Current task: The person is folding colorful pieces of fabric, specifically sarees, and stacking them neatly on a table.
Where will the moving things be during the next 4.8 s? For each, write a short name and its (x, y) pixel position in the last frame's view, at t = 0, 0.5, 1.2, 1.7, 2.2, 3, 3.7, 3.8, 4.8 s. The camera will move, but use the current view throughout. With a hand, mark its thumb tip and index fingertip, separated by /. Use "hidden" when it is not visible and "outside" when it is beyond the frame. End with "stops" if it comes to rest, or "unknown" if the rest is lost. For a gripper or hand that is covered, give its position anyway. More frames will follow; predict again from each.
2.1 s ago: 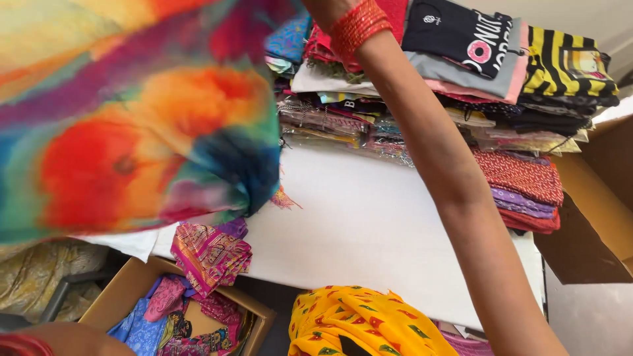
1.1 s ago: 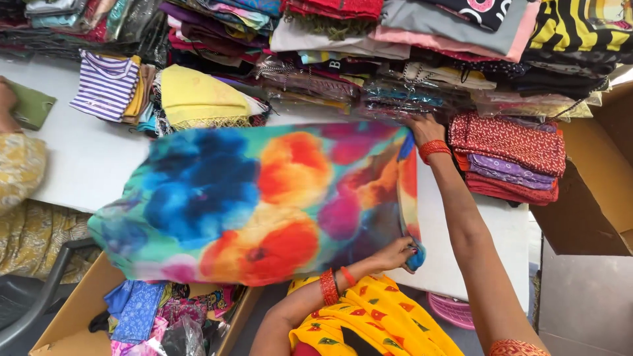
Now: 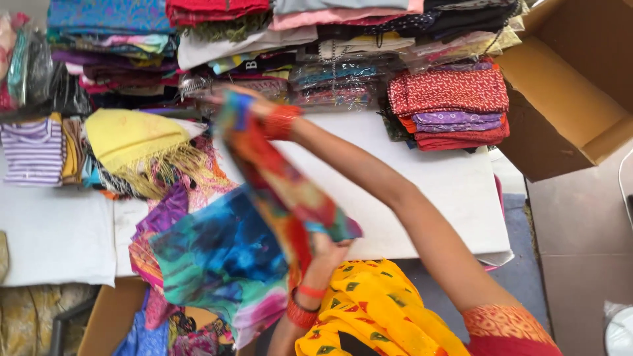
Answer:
multicolored floral fabric: (252, 218) (196, 149) (268, 212) (300, 214) (316, 203) (322, 206) (319, 199) (324, 198) (334, 206)
left hand: (310, 209)/(336, 216) (308, 206)/(324, 213) (409, 224)/(408, 238) (437, 242)/(438, 237) (272, 207)/(270, 191) (218, 209)/(207, 190) (195, 170)/(200, 154) (198, 171)/(203, 154) (210, 189)/(204, 183)
right hand: (232, 99)/(223, 95) outside (394, 108)/(387, 98) (395, 111)/(396, 109) (395, 110)/(382, 99) (436, 204)/(469, 197) (467, 213)/(476, 211) (475, 217)/(482, 212) (405, 143)/(407, 141)

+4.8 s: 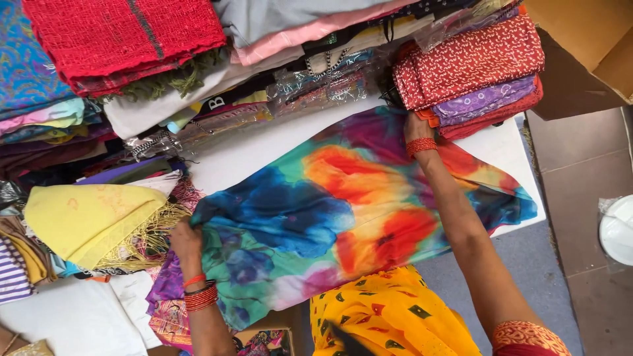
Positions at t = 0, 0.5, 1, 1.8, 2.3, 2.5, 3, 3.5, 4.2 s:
multicolored floral fabric: (346, 210) (329, 214) (314, 176) (331, 167) (335, 170) (329, 171) (323, 169) (335, 169) (336, 164)
left hand: (200, 224)/(191, 218) (166, 200)/(164, 198) (158, 172)/(125, 159) (244, 245)/(226, 236) (226, 222)/(197, 248) (227, 221)/(199, 243) (211, 232)/(192, 233) (232, 222)/(220, 235) (224, 221)/(217, 217)
right hand: (410, 116)/(411, 113) (407, 115)/(410, 112) (389, 92)/(396, 92) (426, 155)/(443, 138) (489, 181)/(525, 195) (478, 185)/(516, 196) (481, 174)/(492, 175) (477, 172)/(498, 171) (487, 160)/(497, 163)

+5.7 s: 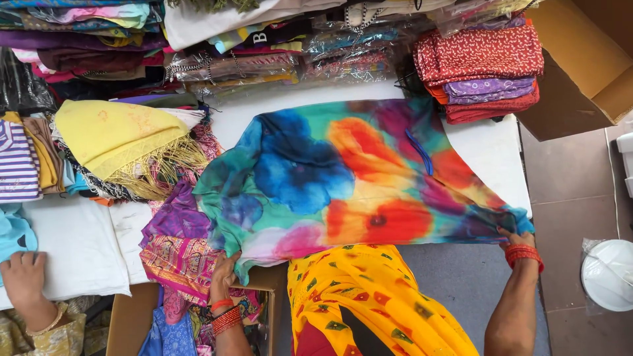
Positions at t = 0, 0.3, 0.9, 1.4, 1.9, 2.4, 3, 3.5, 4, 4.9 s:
multicolored floral fabric: (351, 180) (347, 183) (347, 183) (345, 176) (344, 178) (342, 178) (345, 180) (344, 181) (342, 181) (343, 200)
left hand: (53, 249)/(52, 250) (14, 260)/(14, 261) (199, 139)/(183, 119) (260, 238)/(226, 247) (249, 245)/(222, 253) (248, 245)/(224, 249) (245, 240)/(222, 251) (250, 238)/(239, 245) (241, 278)/(232, 279) (227, 275)/(216, 270)
right hand: (495, 227)/(510, 233) (485, 226)/(497, 231) (487, 225)/(495, 223) (488, 218)/(496, 217) (419, 175)/(430, 164) (470, 129)/(475, 123) (477, 202)/(525, 196) (477, 214)/(513, 217) (475, 228)/(474, 239) (480, 232)/(479, 230)

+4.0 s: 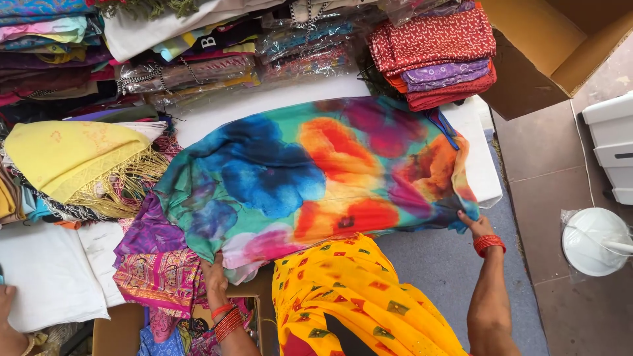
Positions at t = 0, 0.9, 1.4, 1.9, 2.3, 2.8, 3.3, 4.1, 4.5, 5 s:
multicolored floral fabric: (318, 180) (322, 199) (313, 162) (317, 154) (320, 156) (324, 161) (316, 163) (318, 170) (326, 192) (331, 187)
left hand: (224, 288)/(217, 290) (212, 286)/(200, 283) (189, 171)/(184, 173) (210, 208)/(190, 215) (213, 198)/(185, 201) (211, 233)/(202, 238) (205, 229)/(177, 232) (212, 221)/(188, 223) (216, 235)/(181, 236) (243, 195)/(231, 183)
right hand: (454, 214)/(455, 225) (460, 218)/(460, 216) (453, 115)/(455, 118) (457, 141)/(482, 138) (455, 155)/(480, 156) (472, 149)/(482, 151) (461, 147)/(480, 153) (461, 164)/(478, 160) (470, 179)/(501, 180) (412, 166)/(423, 153)

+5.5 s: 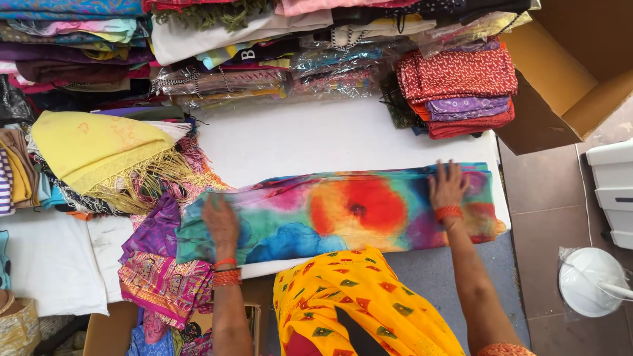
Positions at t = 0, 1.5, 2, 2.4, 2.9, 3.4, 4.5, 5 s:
multicolored floral fabric: (338, 216) (339, 214) (338, 217) (339, 220) (347, 211) (340, 185) (338, 193) (335, 197)
left hand: (229, 206)/(220, 194) (236, 244)/(242, 234) (239, 211)/(238, 184) (248, 220)/(252, 212) (228, 214)/(228, 208) (192, 156)/(182, 140) (198, 204)/(192, 208) (191, 212)/(173, 223)
right hand: (438, 175)/(451, 161) (332, 186)/(325, 171) (340, 189)/(331, 182) (346, 202)/(343, 200) (351, 180)/(345, 178) (348, 157)/(349, 140) (350, 238)/(352, 234) (390, 223)/(394, 209)

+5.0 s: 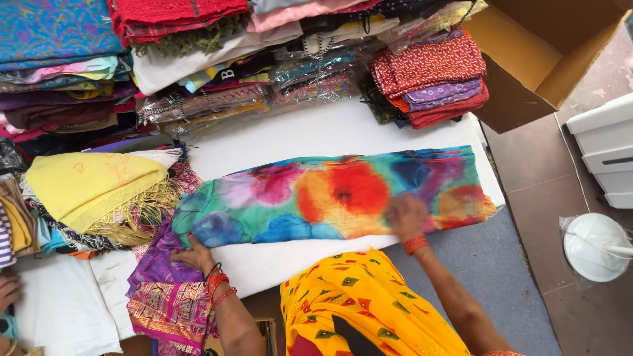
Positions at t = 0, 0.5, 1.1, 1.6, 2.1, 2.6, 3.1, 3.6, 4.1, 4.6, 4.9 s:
multicolored floral fabric: (331, 198) (328, 199) (328, 202) (344, 207) (338, 205) (293, 197) (294, 195) (271, 202) (269, 205) (272, 203) (281, 176)
left hand: (191, 233)/(174, 247) (193, 235)/(166, 245) (222, 236)/(204, 230) (234, 243)/(211, 231) (229, 238)/(210, 232) (244, 195)/(268, 189) (272, 196)/(252, 185) (208, 220)/(194, 206) (218, 231)/(184, 238) (220, 226)/(212, 227) (214, 188)/(211, 184)
right hand: (388, 215)/(390, 201) (459, 202)/(494, 201) (484, 214)/(490, 216) (509, 210)/(511, 208) (466, 177)/(470, 177) (285, 236)/(282, 219) (348, 226)/(350, 199) (342, 240)/(335, 215) (345, 210)/(357, 196) (342, 203)/(343, 197) (353, 156)/(351, 149)

